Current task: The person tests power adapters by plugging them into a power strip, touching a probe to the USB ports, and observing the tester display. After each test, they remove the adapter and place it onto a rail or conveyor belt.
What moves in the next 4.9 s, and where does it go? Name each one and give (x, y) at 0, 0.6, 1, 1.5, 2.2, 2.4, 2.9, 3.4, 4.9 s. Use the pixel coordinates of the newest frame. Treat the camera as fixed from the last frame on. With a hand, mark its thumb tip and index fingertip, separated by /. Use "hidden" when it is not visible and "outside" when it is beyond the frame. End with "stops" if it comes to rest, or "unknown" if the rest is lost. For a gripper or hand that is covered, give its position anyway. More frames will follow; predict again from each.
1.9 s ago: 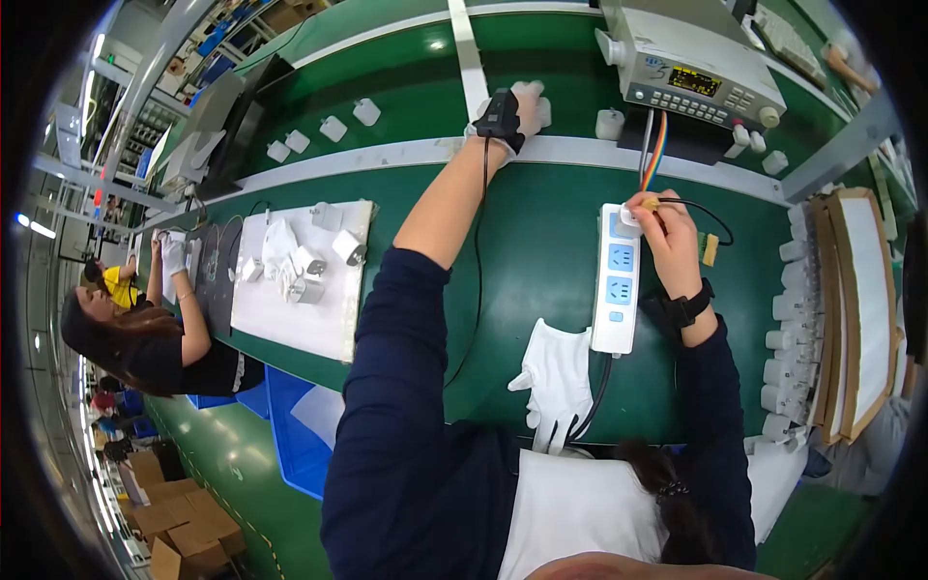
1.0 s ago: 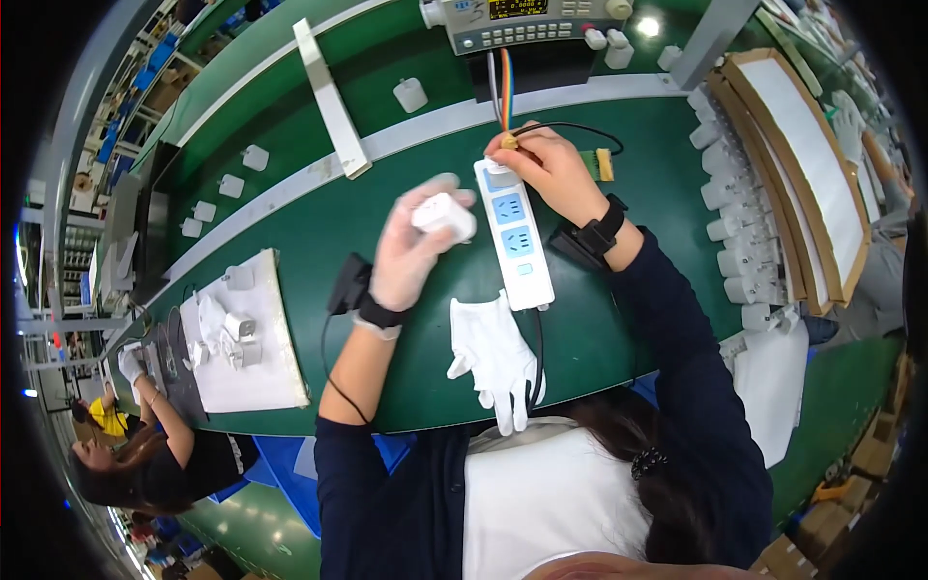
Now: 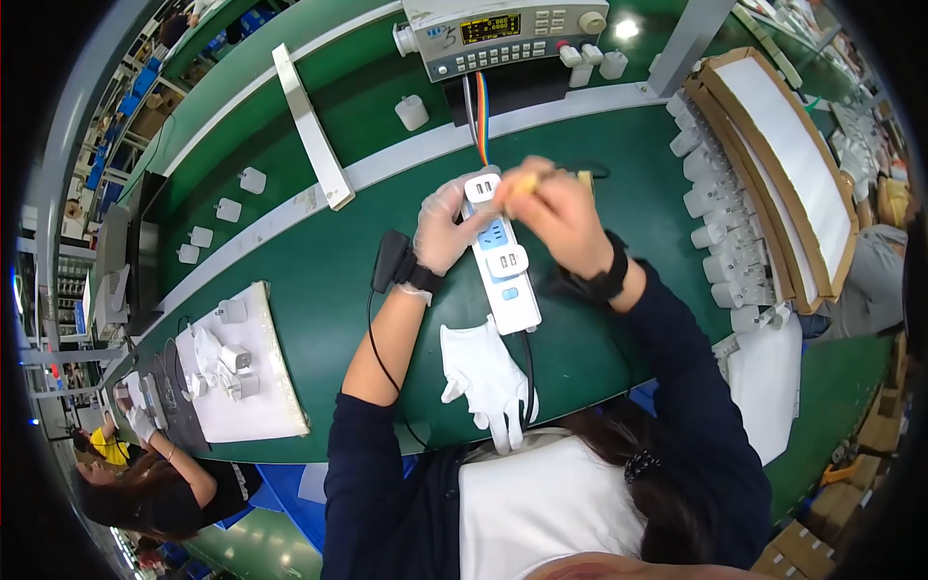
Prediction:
yellow USB test probe with black cable: (526, 184) (518, 254) (505, 259) (512, 252) (514, 253) (513, 252) (537, 244) (483, 173) (488, 176)
white USB power adapter: (483, 190) (365, 129) (417, 114) (417, 114) (417, 114) (417, 114) (417, 114) (417, 114) hidden
white USB power adapter: (506, 264) (506, 264) (506, 264) (506, 264) (506, 264) (506, 264) (502, 265) (481, 247) (379, 214)
white USB power adapter: (252, 180) (252, 180) (254, 183) (479, 176) (479, 180) (487, 191) stops
white USB power adapter: (228, 209) (228, 209) (228, 209) (228, 209) (228, 209) (228, 209) (228, 209) (228, 209) (352, 291)
left hand: (493, 211)/(489, 183) (361, 132)/(357, 111) (275, 185)/(270, 177) (472, 194)/(467, 152) (468, 202)/(480, 155) (478, 209)/(493, 162) (504, 284)/(507, 239) (490, 264)/(483, 216) (369, 291)/(361, 265)
right hand: (513, 200)/(505, 204) (507, 268)/(505, 262) (499, 275)/(494, 267) (503, 269)/(497, 260) (502, 268)/(496, 260) (502, 269)/(497, 259) (518, 253)/(511, 244) (483, 184)/(484, 183) (597, 79)/(564, 47)

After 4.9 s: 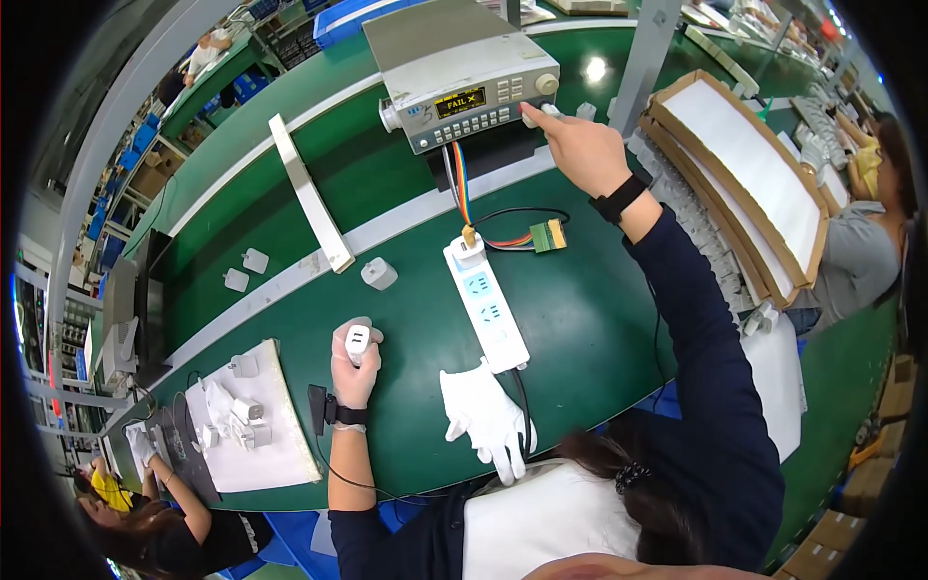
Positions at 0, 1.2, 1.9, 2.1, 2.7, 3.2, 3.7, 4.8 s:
yellow USB test probe with black cable: (468, 233) (468, 233) (468, 233) (468, 233) (500, 262) (500, 297) stops
white USB power adapter: (467, 252) (467, 252) (467, 252) (467, 252) (462, 245) (359, 201) (384, 189) (384, 189)
white USB power adapter: (357, 341) (442, 294) (493, 303) stops
left hand: (371, 344)/(362, 321) (447, 305)/(438, 265) (495, 319)/(500, 283) (475, 306)/(470, 265) (474, 259)/(462, 228) (366, 195)/(359, 173) (301, 232)/(299, 206) (471, 304)/(456, 265)
right hand: (556, 131)/(524, 106) (566, 202)/(546, 189) (536, 242)/(519, 238) (520, 244)/(506, 237) (499, 264)/(493, 269) (496, 311)/(489, 305) stops

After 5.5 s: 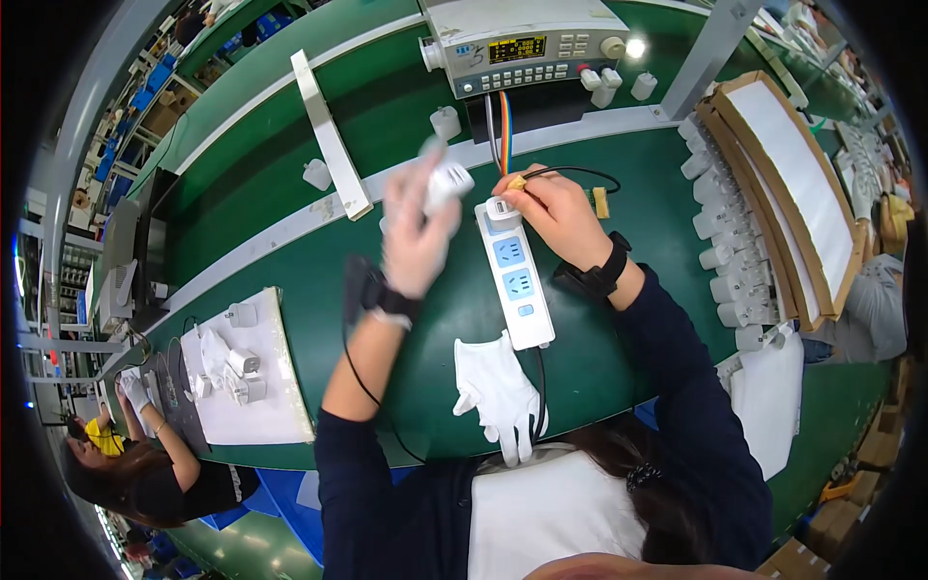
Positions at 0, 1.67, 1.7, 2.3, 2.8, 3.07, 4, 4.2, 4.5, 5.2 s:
yellow USB test probe with black cable: (516, 183) (498, 189) (500, 189) (539, 252) (540, 263) (544, 258) (526, 268) (525, 266) (530, 267) (518, 187)
white USB power adapter: (447, 184) (436, 131) (436, 131) (436, 131) (436, 131) (436, 131) hidden hidden hidden hidden
white USB power adapter: (502, 213) (502, 213) (502, 213) (497, 208) (399, 128) (418, 125) stops
white USB power adapter: (318, 174) (318, 174) (318, 174) (318, 174) (318, 174) (318, 174) (318, 174) (318, 174) (520, 286) (406, 126)
white USB power adapter: (242, 315) (242, 315) (242, 315) (242, 315) (242, 315) (242, 315) (503, 203) (503, 210) (496, 218) (496, 218)
left hand: (456, 203)/(437, 158) (513, 272)/(499, 233) (506, 260)/(488, 221) (506, 230)/(494, 192) (396, 122)/(393, 121) (335, 185)/(334, 178) (502, 224)/(503, 175) (499, 232)/(509, 184) (518, 300)/(522, 251) (409, 140)/(398, 108)
right hand: (509, 195)/(507, 194) (494, 203)/(490, 194) (494, 203)/(491, 193) (532, 266)/(528, 266) (531, 278)/(527, 276) (535, 269)/(530, 269) (521, 280)/(517, 270) (520, 281)/(515, 271) (525, 279)/(519, 270) (517, 198)/(510, 199)

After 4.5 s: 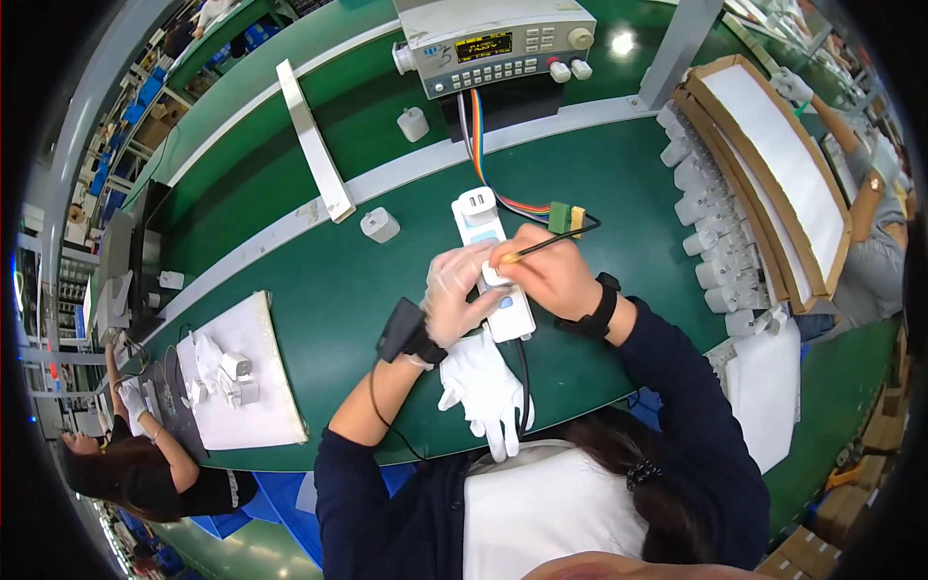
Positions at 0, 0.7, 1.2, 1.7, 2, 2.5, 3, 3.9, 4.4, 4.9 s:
yellow USB test probe with black cable: (510, 258) (496, 181) (498, 175) (482, 180) stops
white USB power adapter: (497, 274) (391, 127) (391, 134) (391, 134) (391, 134) (391, 134) (391, 134) (391, 134) (391, 134) hidden
white USB power adapter: (244, 391) (244, 391) (266, 362) (291, 333) (473, 254) (504, 279) (500, 266) (499, 273) (488, 255) (498, 274)
left hand: (501, 291)/(502, 243) (392, 140)/(381, 110) (286, 278)/(274, 275) (304, 343)/(291, 316) (491, 276)/(481, 233) (508, 290)/(509, 259) (507, 282)/(496, 247) (503, 287)/(490, 253) (500, 280)/(480, 244) (476, 230)/(453, 181)
right hand: (505, 269)/(499, 261) (496, 191)/(490, 193) (496, 185)/(492, 190) (480, 191)/(473, 189) (475, 194)/(471, 190) (476, 198)/(467, 192) (477, 196)/(470, 195) (470, 205)/(463, 195) unknown

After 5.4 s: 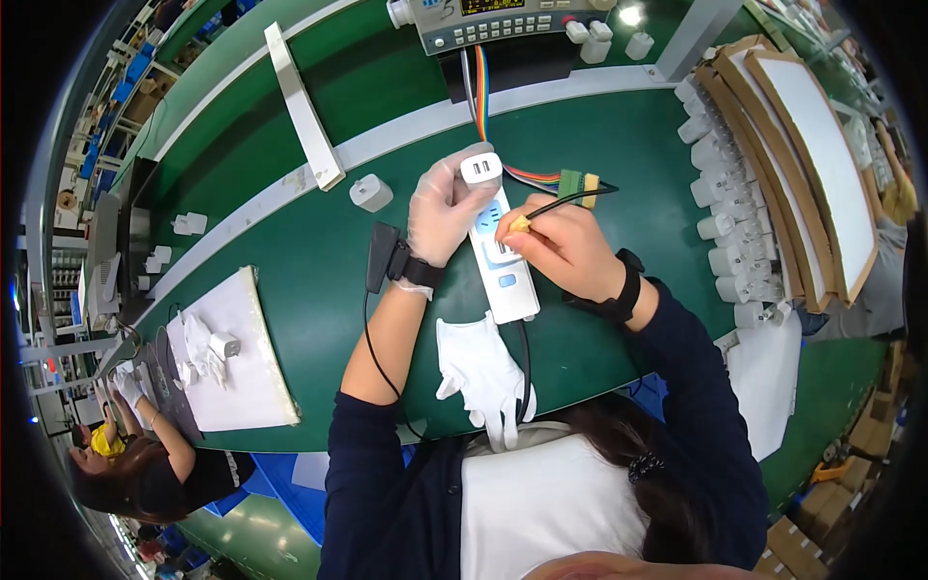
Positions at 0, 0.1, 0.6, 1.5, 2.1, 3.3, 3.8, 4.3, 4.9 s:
yellow USB test probe with black cable: (519, 225) (515, 237) (514, 238) (551, 212) (522, 233) (619, 208) (566, 204) (557, 194) (561, 210)
white USB power adapter: (371, 193) (371, 193) (371, 193) (244, 381) stops
white USB power adapter: (481, 170) (476, 174) (386, 104) (435, 82) (435, 82) (435, 82) hidden hidden hidden
white USB power adapter: (502, 251) (502, 251) (502, 251) (502, 251) (502, 251) (508, 243) (423, 208) (503, 225) (519, 243)
white USB power adapter: (225, 345) (225, 345) (225, 345) (225, 345) (406, 185) (485, 174) stops
left hand: (493, 193)/(482, 151) (486, 191)/(471, 150) (390, 97)/(378, 82) (250, 370)/(230, 355) (408, 201)/(402, 157) (509, 264)/(515, 222) (451, 220)/(433, 163) (502, 246)/(492, 199) (521, 264)/(521, 217)
right hand: (514, 245)/(509, 241) (511, 250)/(508, 243) (508, 252)/(502, 245) (538, 222)/(531, 225) (514, 247)/(505, 238) (613, 216)/(585, 206) (561, 198)/(544, 199) (552, 194)/(535, 192) (558, 211)/(544, 209)

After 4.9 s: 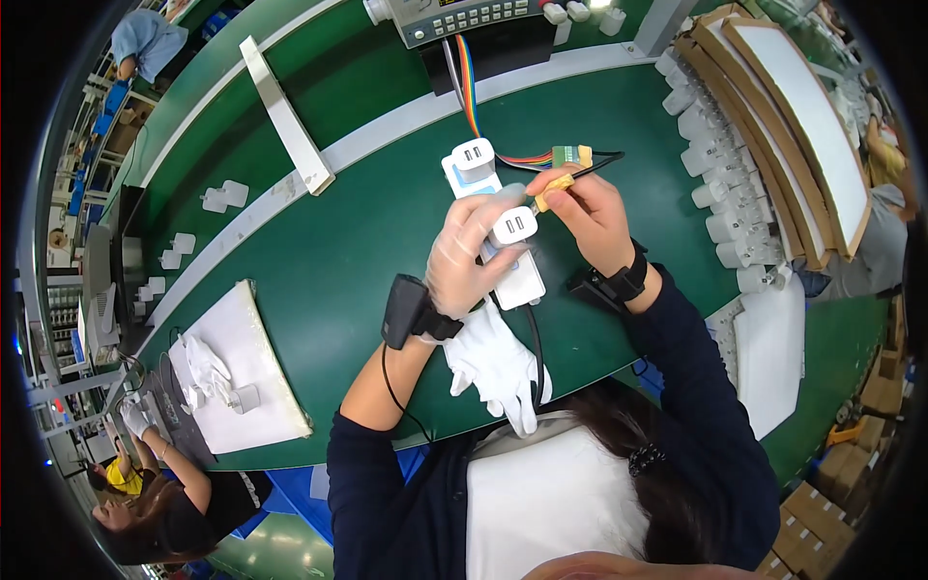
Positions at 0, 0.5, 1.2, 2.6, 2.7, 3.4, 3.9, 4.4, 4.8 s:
yellow USB test probe with black cable: (552, 190) (531, 220) (514, 220) hidden hidden (511, 120) (465, 133) (468, 142) (472, 150)
white USB power adapter: (513, 228) (502, 236) (502, 233) hidden hidden (510, 229) (246, 291) (199, 375) hidden
left hand: (517, 250)/(512, 202) (519, 250)/(508, 206) (520, 244)/(509, 203) (510, 246)/(505, 202) (512, 249)/(506, 203) (516, 245)/(513, 199) (263, 296)/(229, 273) (211, 371)/(198, 359) (274, 176)/(281, 144)
right hand: (549, 192)/(535, 191) (520, 237)/(523, 227) (498, 217)/(518, 219) unknown

